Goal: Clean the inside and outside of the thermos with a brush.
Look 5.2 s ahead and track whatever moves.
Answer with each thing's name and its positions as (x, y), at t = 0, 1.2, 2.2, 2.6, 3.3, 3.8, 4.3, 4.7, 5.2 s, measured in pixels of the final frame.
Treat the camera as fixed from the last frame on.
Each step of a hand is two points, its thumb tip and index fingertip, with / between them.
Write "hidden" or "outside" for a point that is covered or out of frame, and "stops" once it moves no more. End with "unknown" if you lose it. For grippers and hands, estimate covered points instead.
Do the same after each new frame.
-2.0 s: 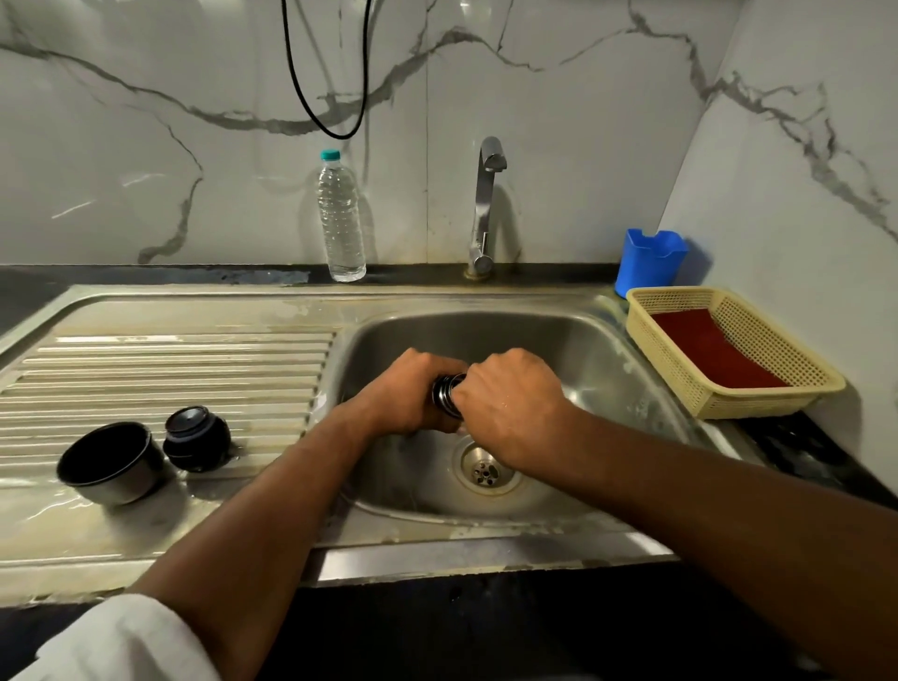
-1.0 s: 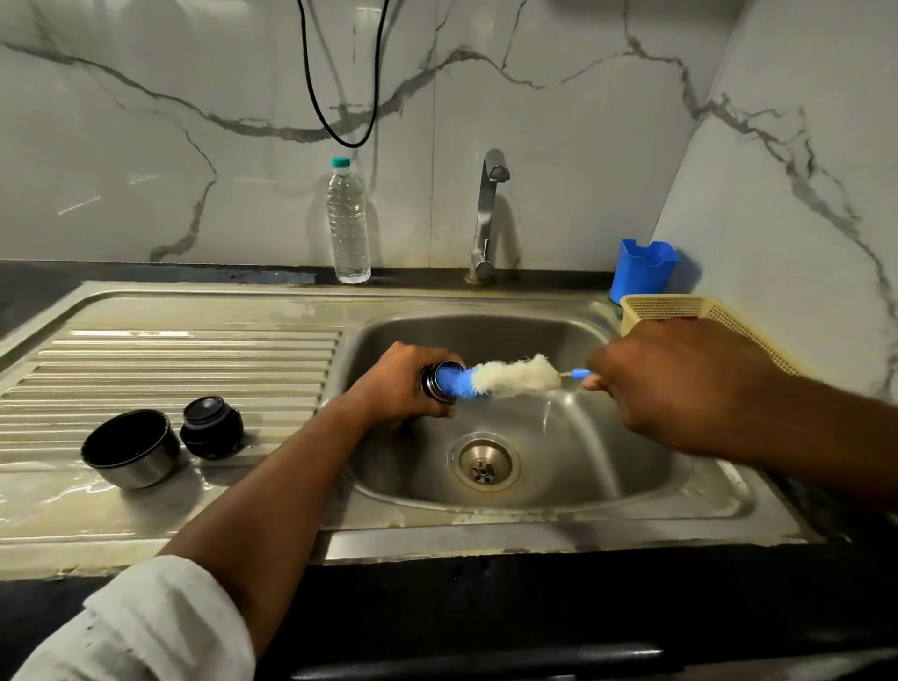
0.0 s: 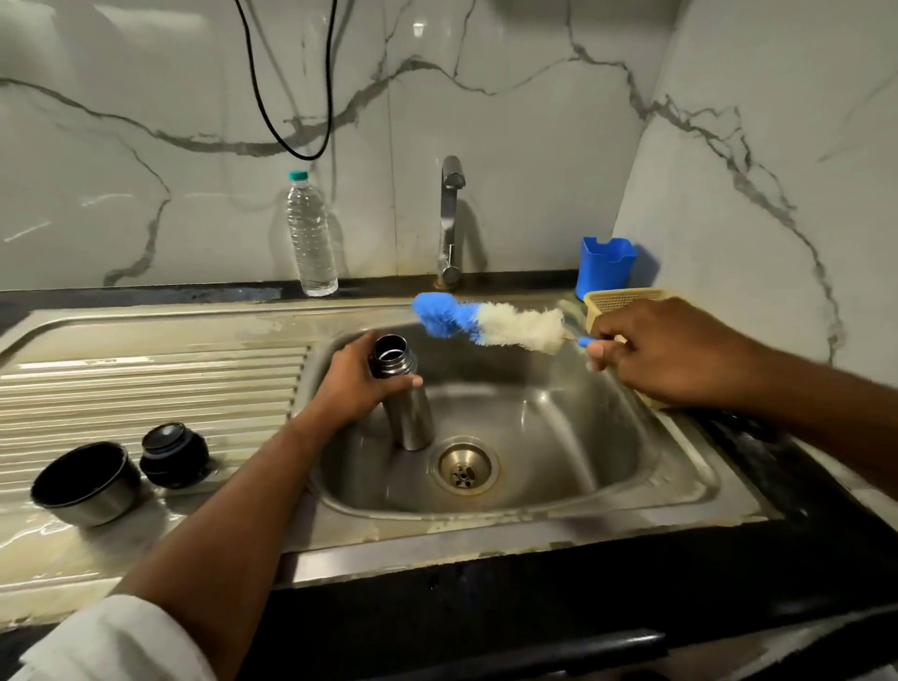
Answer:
blue and white bottle brush: (542, 331) (497, 400) (471, 395) (478, 390) (475, 396) (511, 392) (465, 398) (479, 398) (509, 397)
left hand: (418, 384)/(396, 349) (394, 393)/(366, 350) (397, 391)/(373, 362) (401, 387)/(377, 359) (400, 393)/(375, 375) (401, 387)/(374, 386) (399, 408)/(376, 376) (407, 402)/(380, 388) (398, 384)/(380, 379)
right hand: (587, 344)/(603, 367) (503, 404)/(517, 428) (496, 406)/(495, 425) (501, 399)/(499, 421) (503, 410)/(497, 432) (531, 407)/(525, 420) (492, 410)/(486, 435) (505, 416)/(499, 433) (525, 413)/(524, 424)

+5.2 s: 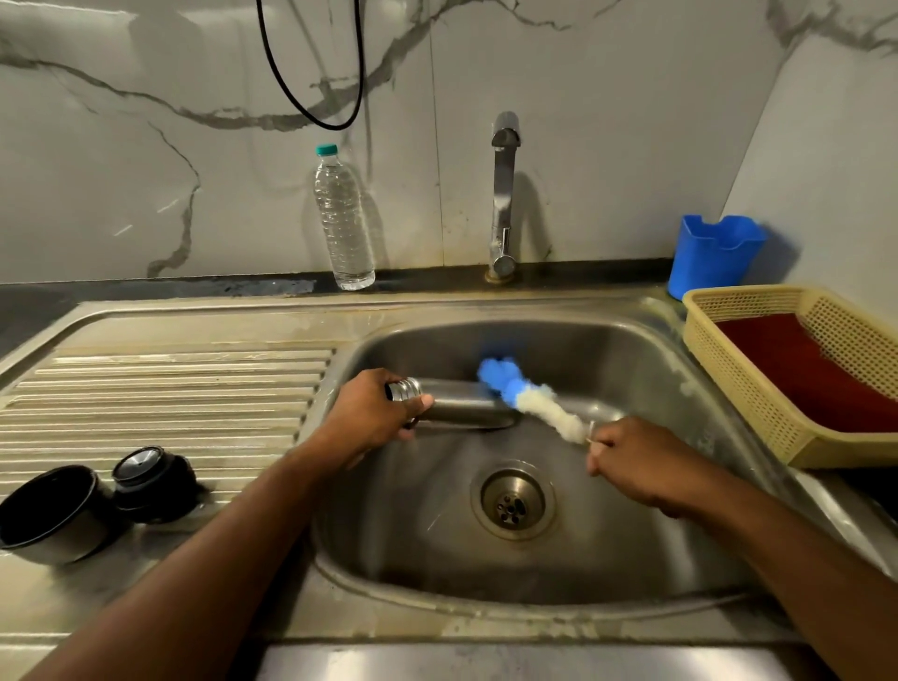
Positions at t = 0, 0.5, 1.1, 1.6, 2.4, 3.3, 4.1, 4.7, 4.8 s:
stainless steel thermos: (453, 403) (447, 407) (453, 401) (447, 405) (452, 407) (462, 408) stops
blue and white bottle brush: (571, 427) (518, 429) (579, 426) (522, 431) (524, 429) (578, 423) (597, 434) (522, 432) (543, 432)
left hand: (432, 400)/(412, 391) (425, 397)/(415, 390) (426, 392)/(413, 390) (429, 422)/(421, 395) (429, 395)/(417, 375) (439, 415)/(421, 417) (421, 393)/(407, 408) (430, 436)/(417, 400) (431, 433)/(418, 403)
right hand: (591, 450)/(589, 465) (553, 449)/(543, 477) (597, 447)/(591, 456) (554, 452)/(546, 479) (557, 448)/(549, 475) (598, 448)/(611, 466) (619, 455)/(622, 462) (556, 455)/(547, 484) (575, 460)/(568, 480)

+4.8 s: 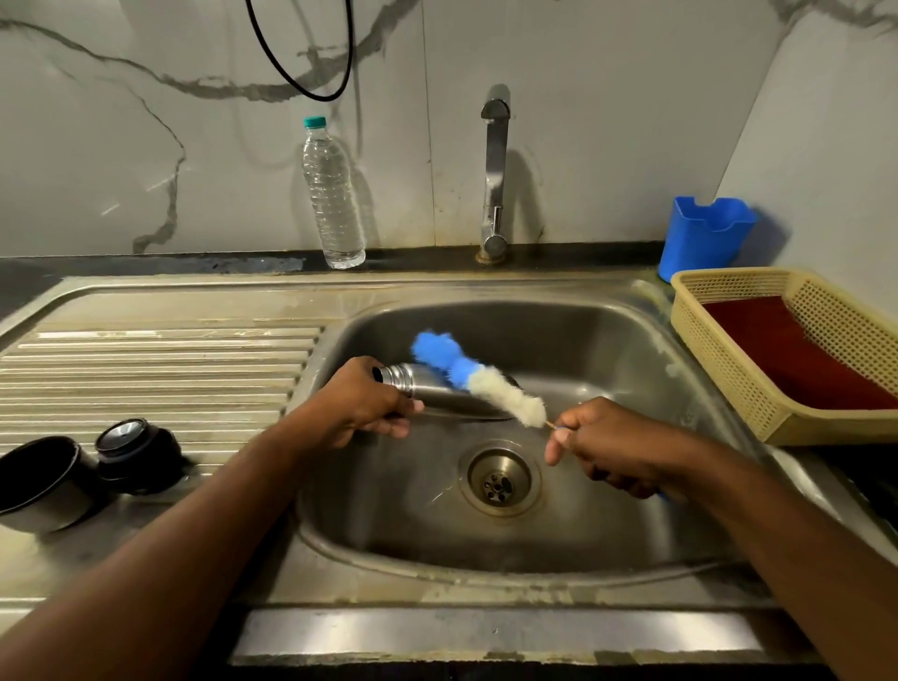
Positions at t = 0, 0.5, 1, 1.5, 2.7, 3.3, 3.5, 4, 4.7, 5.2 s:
blue and white bottle brush: (529, 410) (565, 408) (560, 405) (513, 412) (524, 411) (577, 418) (557, 399) (514, 413) (558, 408) (521, 410)
left hand: (419, 410)/(406, 381) (426, 406)/(411, 369) (420, 373)/(403, 356) (418, 401)/(407, 367) (418, 411)/(400, 372) (419, 380)/(407, 375) (415, 371)/(410, 371) (403, 356)/(408, 372) (423, 370)/(403, 382) (435, 391)/(409, 380)
right hand: (559, 437)/(552, 456) (588, 436)/(585, 448) (582, 428)/(576, 443) (548, 433)/(535, 459) (555, 430)/(546, 457) (605, 440)/(594, 447) (586, 423)/(574, 441) (550, 435)/(539, 465) (582, 436)/(570, 450) (554, 433)/(546, 463)

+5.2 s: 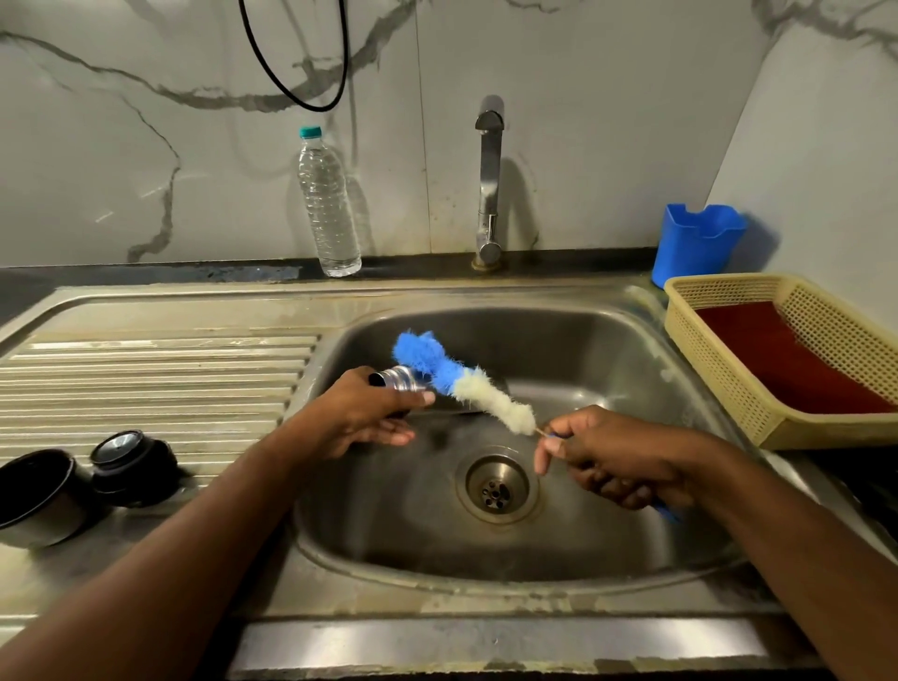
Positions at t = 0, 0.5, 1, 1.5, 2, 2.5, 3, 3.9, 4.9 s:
stainless steel thermos: (441, 393) (435, 392) (397, 420) (386, 429) (401, 435) (397, 425) (406, 424) (406, 418) (407, 406)
blue and white bottle brush: (518, 417) (523, 388) (501, 357) (509, 376) (506, 384) (519, 356) (508, 379) (512, 367) (513, 365)
left hand: (432, 398)/(406, 388) (426, 357)/(408, 357) (425, 342)/(423, 347) (429, 393)/(410, 359) (434, 418)/(419, 385) (437, 401)/(414, 378) (435, 416)/(415, 383) (444, 412)/(413, 383) (434, 415)/(411, 379)
right hand: (550, 440)/(543, 470) (552, 409)/(543, 442) (543, 385)/(529, 402) (543, 392)/(540, 408) (546, 397)/(549, 422) (551, 383)/(556, 416) (546, 391)/(554, 424) (547, 386)/(553, 416) (547, 383)/(552, 414)

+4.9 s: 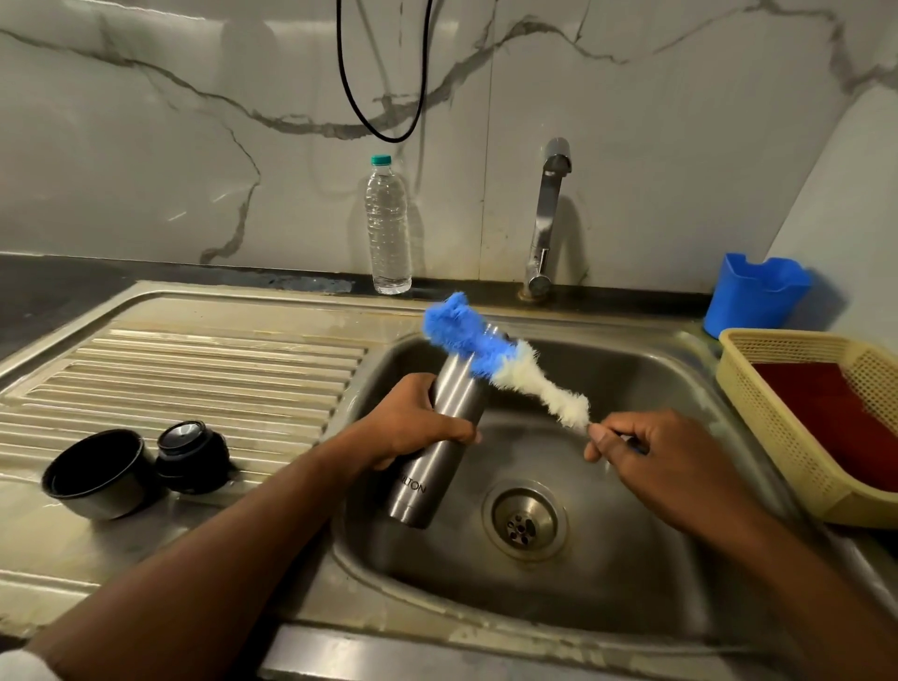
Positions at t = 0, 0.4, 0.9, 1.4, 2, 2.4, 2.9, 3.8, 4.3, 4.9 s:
blue and white bottle brush: (557, 400) (562, 391) (554, 400) (568, 388) (565, 387) (539, 410) (562, 382) (567, 381) (552, 402) (566, 385)

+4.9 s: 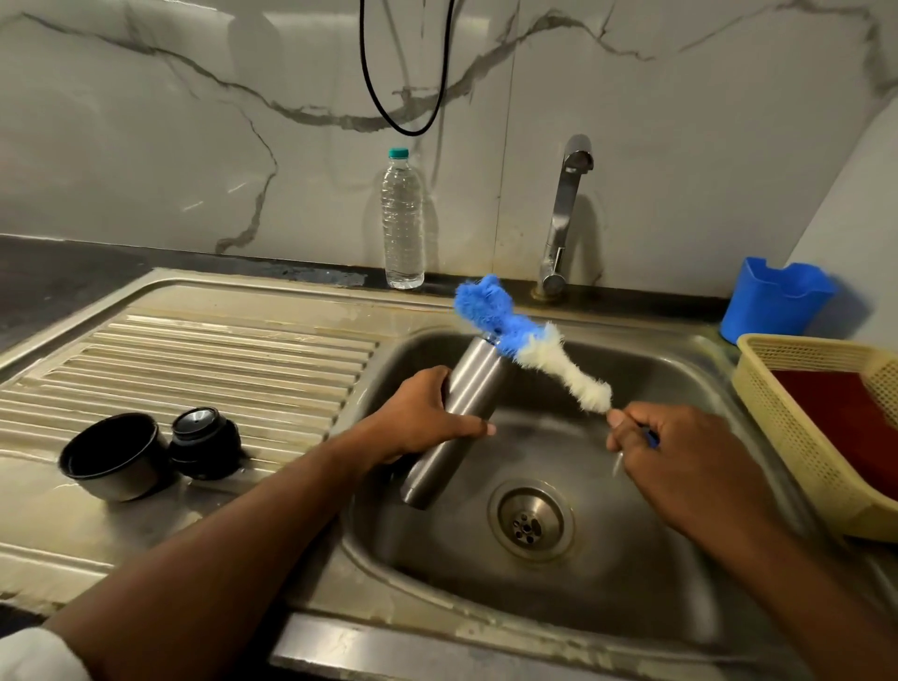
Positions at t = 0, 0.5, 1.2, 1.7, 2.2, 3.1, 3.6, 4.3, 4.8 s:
stainless steel thermos: (456, 420) (457, 424) (467, 427) (454, 391) (452, 379) (440, 380) (442, 386) (437, 387) (462, 418)
blue and white bottle brush: (579, 385) (566, 393) (598, 368) (573, 402) (559, 431) (572, 405) (563, 411) (570, 421) (615, 364)
left hand: (494, 433)/(461, 393) (479, 443)/(462, 395) (491, 393)/(478, 372) (455, 362)/(469, 387) (441, 353)/(461, 378) (441, 346)/(459, 374) (442, 345)/(459, 372) (439, 344)/(459, 371) (483, 402)/(464, 405)
right hand: (605, 415)/(619, 454) (603, 415)/(615, 454) (636, 402)/(631, 438) (630, 442)/(634, 467) (612, 440)/(630, 474) (614, 428)/(625, 469) (611, 441)/(626, 475) (615, 447)/(627, 484) (650, 401)/(645, 438)

